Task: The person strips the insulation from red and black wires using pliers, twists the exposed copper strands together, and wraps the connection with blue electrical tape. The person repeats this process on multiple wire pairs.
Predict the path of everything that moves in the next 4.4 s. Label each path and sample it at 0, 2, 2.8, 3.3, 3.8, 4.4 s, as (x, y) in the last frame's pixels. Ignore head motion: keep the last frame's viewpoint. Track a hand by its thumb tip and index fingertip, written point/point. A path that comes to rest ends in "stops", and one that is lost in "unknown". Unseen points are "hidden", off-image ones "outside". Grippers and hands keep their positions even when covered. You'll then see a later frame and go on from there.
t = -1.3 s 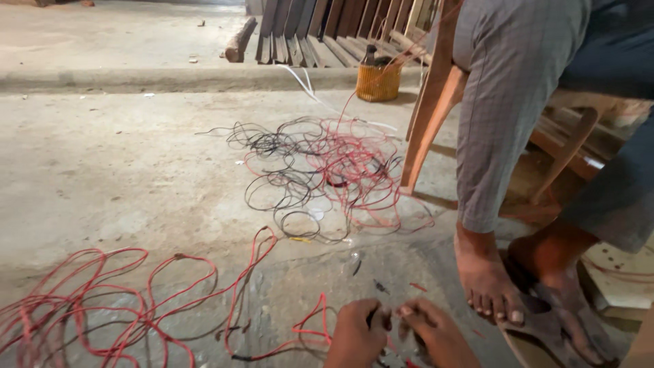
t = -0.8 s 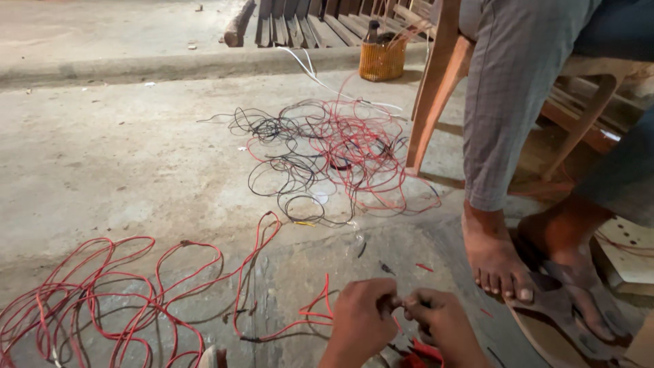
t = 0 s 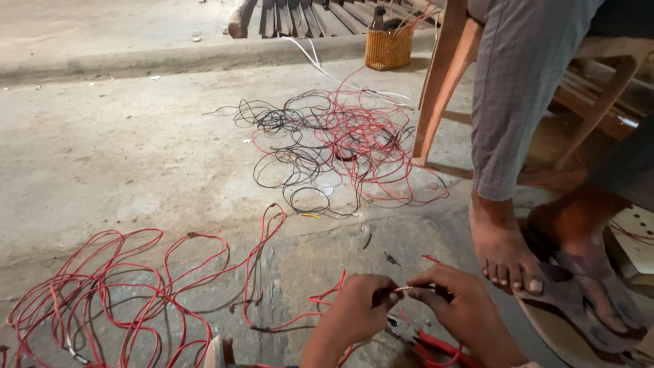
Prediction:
spliced red wire: (403, 289) (405, 300) (404, 292) (406, 292) (364, 273) (339, 279)
left hand: (395, 298)/(394, 295) (394, 300)/(396, 297) (394, 296)/(394, 294) (401, 282)/(392, 279) (350, 276)/(346, 255) (322, 290)/(318, 277)
right hand: (416, 297)/(416, 285) (420, 285)/(415, 306) (415, 292)/(419, 290) (414, 276)/(410, 290) (424, 301)/(417, 307) (448, 254)/(458, 253)

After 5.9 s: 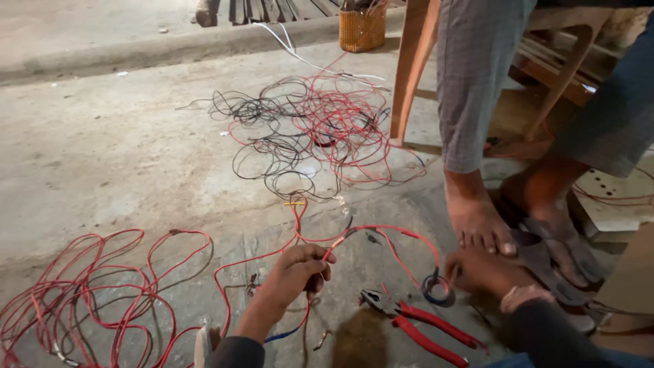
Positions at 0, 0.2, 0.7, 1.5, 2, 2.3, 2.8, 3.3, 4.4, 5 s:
spliced red wire: (338, 241) (342, 239) (354, 236) (361, 244) (350, 229) (379, 259) (374, 252) (380, 269) (358, 259) (356, 258)
blue electrical tape roll: (438, 289) (433, 287) (491, 212) (367, 278) (372, 269) (375, 262) (370, 270) (393, 258) (375, 269) (382, 288)
left hand: (321, 263)/(328, 265) (327, 261)/(336, 261) (340, 254)/(342, 252) (358, 265)/(355, 264) (336, 251)/(341, 249) (357, 270)/(356, 256) (356, 260)/(351, 259) (381, 294)/(377, 275) (356, 260)/(347, 265) (370, 264)/(360, 257)
right hand: (444, 281)/(435, 271) (429, 300)/(437, 284) (499, 219)/(491, 224) (369, 292)/(364, 285) (383, 272)/(377, 289) (382, 275)/(373, 275) (376, 282)/(371, 279) (402, 280)/(398, 254) (388, 276)/(377, 283) (388, 284)/(380, 282)

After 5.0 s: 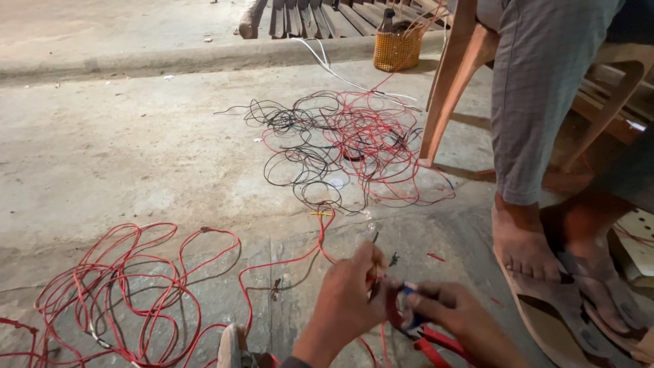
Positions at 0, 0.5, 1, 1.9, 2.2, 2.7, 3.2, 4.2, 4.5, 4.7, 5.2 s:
spliced red wire: (382, 274) (386, 273) (392, 289) (399, 286) (398, 283) (399, 278) (403, 276) (455, 279) (435, 284) (438, 277) (432, 280)
blue electrical tape roll: (405, 308) (405, 291) (415, 299) (415, 274) (419, 298) (423, 295) (421, 290) (441, 261) (442, 297) (433, 302) (453, 265)
left hand: (395, 281)/(386, 274) (388, 272)/(384, 277) (383, 289)/(384, 282) (400, 296)/(402, 292) (399, 281)/(391, 279) (390, 280)/(388, 275) (396, 284)/(396, 279) (442, 291)/(431, 283) (428, 290)/(424, 263) (423, 282)/(423, 274) (418, 267)/(429, 279)
right hand: (410, 305)/(402, 302) (404, 290)/(411, 295) (401, 311)/(411, 302) (428, 338)/(416, 282) (426, 297)/(440, 276) (434, 290)/(427, 294) (406, 298)/(424, 291) (440, 268)/(435, 266) (450, 292)/(453, 295) (453, 275)/(458, 291) (455, 279)/(445, 273)

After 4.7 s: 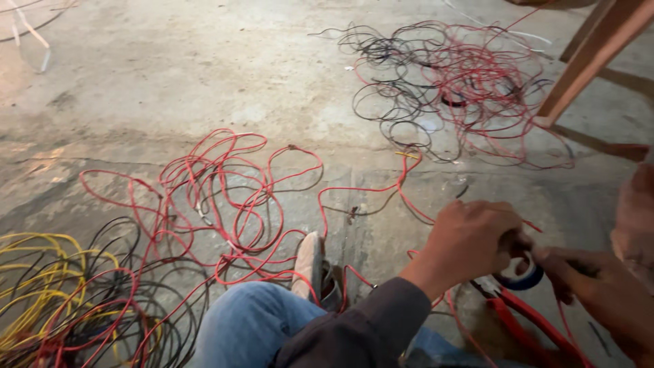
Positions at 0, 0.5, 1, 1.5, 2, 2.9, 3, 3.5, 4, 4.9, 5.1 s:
spliced red wire: (526, 248) (518, 249) (497, 247) (490, 247) (501, 244) (501, 246) (505, 246) (511, 240) (498, 250) (499, 242) (504, 251)
blue electrical tape roll: (519, 270) (550, 240) (501, 241) (473, 225) (489, 263) (484, 255) (502, 269) (505, 220) (501, 276) (477, 214) (483, 262)
left hand: (514, 247)/(515, 239) (508, 232)/(517, 247) (517, 267)/(501, 241) (492, 214)/(466, 240) (497, 231)/(470, 216) (499, 232)/(490, 247) (492, 234)/(474, 218) (513, 218)/(505, 225) (483, 239)/(475, 241) (495, 217)/(469, 238) (493, 237)/(479, 235)
right hand: (542, 252)/(541, 269) (546, 256)/(534, 246) (509, 261)/(499, 254) (504, 257)/(502, 255) (520, 249)/(519, 241) (519, 251)/(521, 241) (527, 252)/(528, 240) (521, 248)/(508, 239) (531, 254)/(527, 245) (514, 256)/(516, 245) (519, 258)/(518, 245)

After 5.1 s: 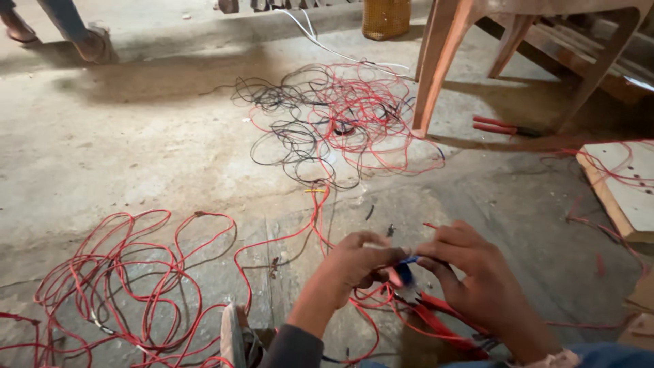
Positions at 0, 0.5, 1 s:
blue electrical tape roll: (400, 273) (407, 228) (402, 246)
left hand: (400, 248)/(390, 249) (384, 229)/(411, 236) (397, 231)/(400, 255)

